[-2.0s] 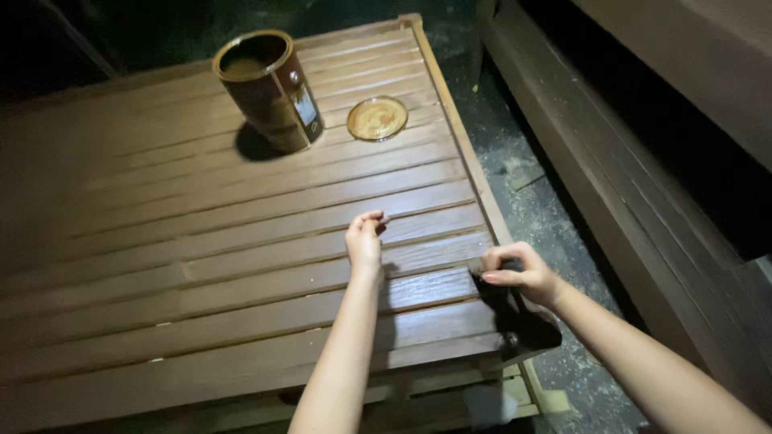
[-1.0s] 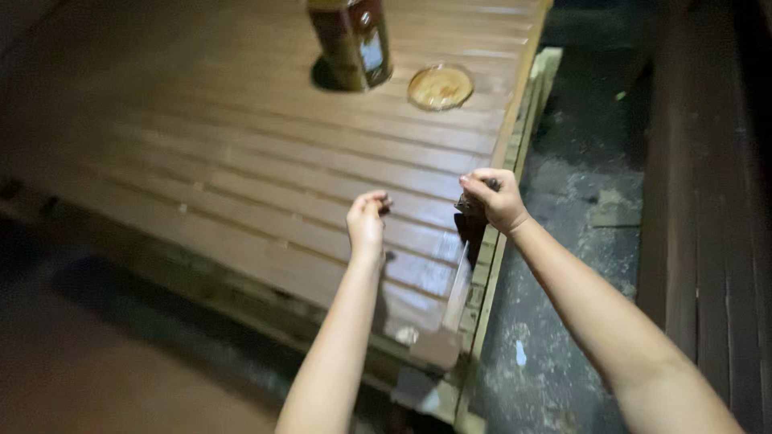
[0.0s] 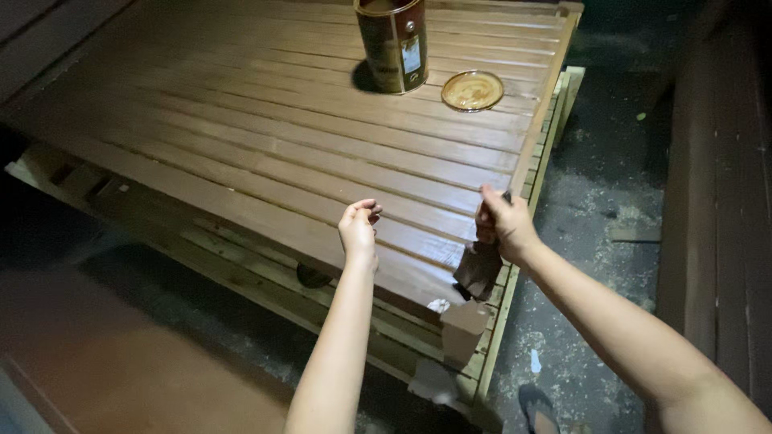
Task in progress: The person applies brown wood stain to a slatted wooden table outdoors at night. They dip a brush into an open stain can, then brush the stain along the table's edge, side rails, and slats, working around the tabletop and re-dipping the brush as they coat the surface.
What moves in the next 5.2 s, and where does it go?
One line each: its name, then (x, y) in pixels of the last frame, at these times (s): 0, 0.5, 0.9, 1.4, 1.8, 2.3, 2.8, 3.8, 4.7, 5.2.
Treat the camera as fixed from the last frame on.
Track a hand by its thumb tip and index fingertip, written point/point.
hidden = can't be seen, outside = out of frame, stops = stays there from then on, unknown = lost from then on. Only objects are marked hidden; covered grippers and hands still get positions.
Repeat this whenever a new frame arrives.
paintbrush with yellow and black handle: (487, 247) (498, 156) (511, 147) (486, 163) (517, 84) outside (344, 46) (369, 17) outside (594, 12)
left hand: (367, 212)/(373, 204) (388, 178)/(392, 170) (388, 176)/(392, 169) (378, 159)/(383, 152) (382, 133)/(385, 128) (370, 127)/(368, 121) (341, 126)/(339, 120) (352, 130)/(349, 125) (390, 100)/(391, 96) (455, 80)/(459, 74)
right hand: (490, 183)/(492, 210) (490, 115)/(494, 138) (510, 96)/(511, 117) (473, 112)/(477, 136) (513, 36)/(513, 59) outside (345, 57)/(343, 43) outside outside outside

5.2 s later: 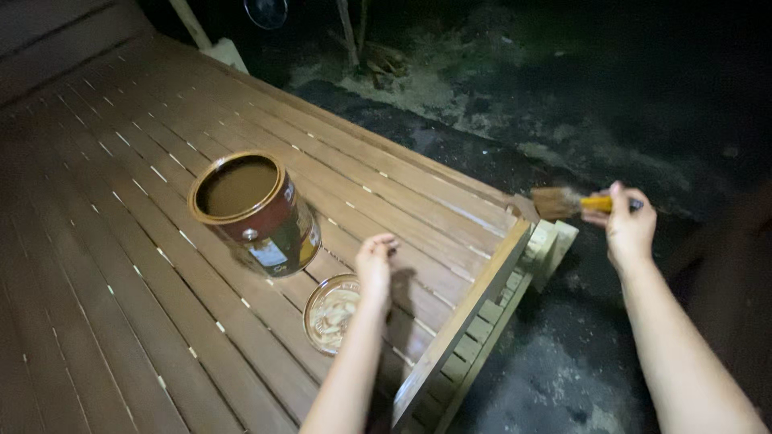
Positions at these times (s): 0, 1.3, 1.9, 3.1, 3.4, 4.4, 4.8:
paintbrush with yellow and black handle: (581, 203) (542, 232) (554, 245) (532, 263) (540, 245) (533, 268) (543, 248)
left hand: (383, 245)/(392, 236) (458, 276)/(462, 260) (512, 303)/(514, 270) (489, 289)/(495, 260) (489, 288)/(494, 260) (493, 295)/(495, 265) (494, 288)/(497, 255)
right hand: (622, 180)/(610, 191) (546, 241)/(558, 246) (555, 253)/(564, 258) (534, 267)/(541, 271) (541, 258)/(548, 261) (534, 274)/(543, 280) (547, 259)/(554, 264)

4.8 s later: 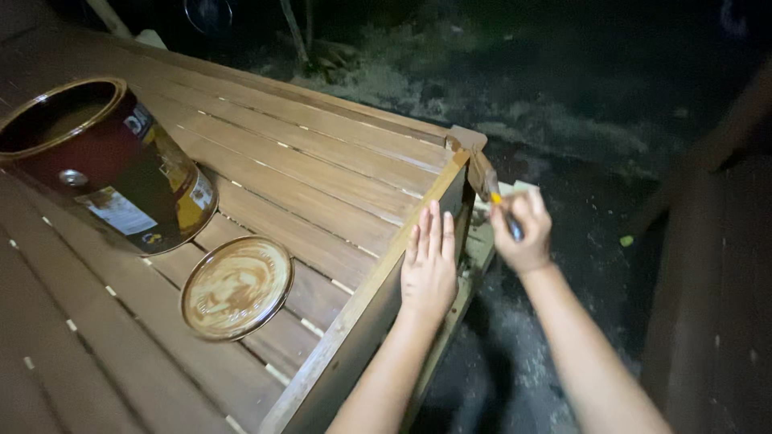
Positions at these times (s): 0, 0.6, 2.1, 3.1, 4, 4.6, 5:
paintbrush with yellow and black handle: (493, 193) (481, 241) (496, 193) (489, 201) (484, 188) (460, 228) (403, 356)
left hand: (444, 253)/(443, 211) (446, 269)/(422, 210) (343, 243)/(314, 207) (348, 250)/(323, 216) (341, 244)/(316, 213) (325, 254)/(304, 218) (302, 297)/(284, 252)
right hand: (500, 207)/(508, 210) (491, 255)/(499, 251) (511, 213)/(509, 192) (499, 221)/(495, 209) (498, 202)/(497, 195) (477, 242)/(474, 233) (424, 383)/(422, 360)

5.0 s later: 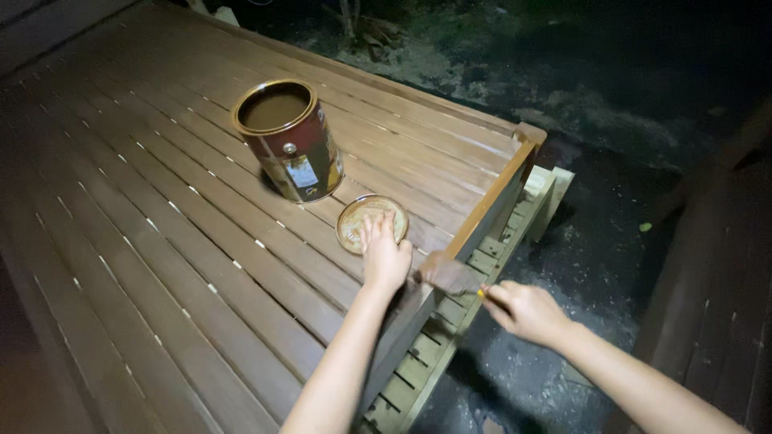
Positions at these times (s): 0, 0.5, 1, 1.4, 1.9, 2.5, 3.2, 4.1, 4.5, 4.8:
paintbrush with yellow and black handle: (473, 287) (497, 251) (523, 224) (541, 215) (492, 241) (495, 247) (506, 231) (519, 206) (512, 228) (517, 218)
left hand: (402, 242)/(388, 210) (395, 263)/(382, 231) (404, 263)/(389, 231) (411, 258)/(395, 226) (418, 251)/(405, 223) (429, 241)/(417, 214) (437, 233)/(425, 207) (439, 223)/(428, 193) (448, 222)/(439, 195) (461, 217)/(451, 189)
right hand: (489, 304)/(486, 291) (507, 270)/(508, 267) (527, 238)/(529, 230) (549, 228)/(553, 225) (490, 254)/(492, 257) (497, 255)/(502, 258) (505, 243)/(509, 246) (511, 213)/(521, 213) (506, 238)/(514, 235) (510, 226)/(518, 221)

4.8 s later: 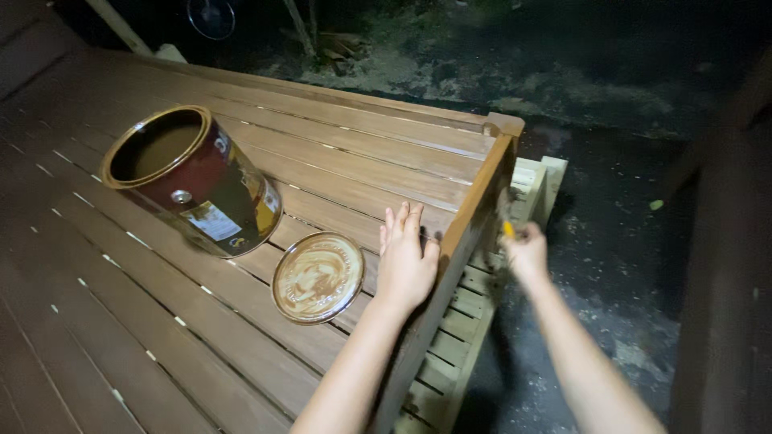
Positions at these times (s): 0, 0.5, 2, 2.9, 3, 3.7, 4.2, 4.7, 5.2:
paintbrush with yellow and black handle: (507, 223) (506, 223) (507, 211) (549, 192) (539, 192) (517, 246) (510, 247) (505, 249) (501, 253)
left hand: (432, 238)/(416, 205) (433, 236)/(416, 203) (433, 243)/(417, 211) (475, 254)/(455, 214) (492, 260)/(471, 217) (502, 288)/(499, 250) (486, 287)/(482, 248) (482, 287)/(482, 250) (482, 292)/(477, 255)
right hand: (500, 235)/(509, 227) (501, 231)/(509, 224) (502, 224)/(510, 211) (550, 205)/(555, 201) (540, 206)/(547, 201) (519, 256)/(525, 248) (515, 252)/(523, 246) (511, 257)/(516, 252) (510, 260)/(513, 256)

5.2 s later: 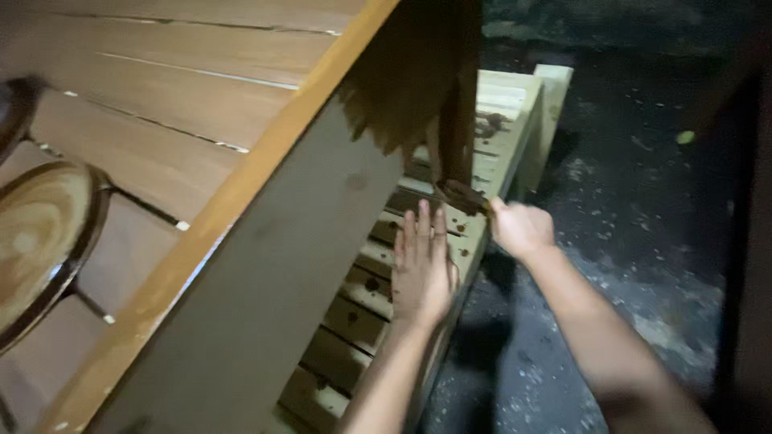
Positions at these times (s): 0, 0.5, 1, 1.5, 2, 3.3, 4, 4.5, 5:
paintbrush with yellow and black handle: (479, 205) (462, 203) (518, 129) (483, 199) (474, 172) (474, 203) (465, 177) (473, 193) (496, 123)
left hand: (447, 262)/(436, 207) (444, 258)/(427, 208) (432, 255)/(415, 207) (443, 263)/(426, 215) (432, 255)/(414, 206) (419, 263)/(402, 235) (421, 255)/(394, 215) (424, 264)/(403, 229) (432, 251)/(405, 202)
right hand: (491, 215)/(495, 209) (481, 215)/(480, 213) (530, 153)/(539, 146) (506, 208)/(503, 199) (485, 179)/(491, 174) (487, 214)/(485, 199) (478, 204)/(483, 190) (480, 211)/(489, 195) (508, 136)/(520, 131)

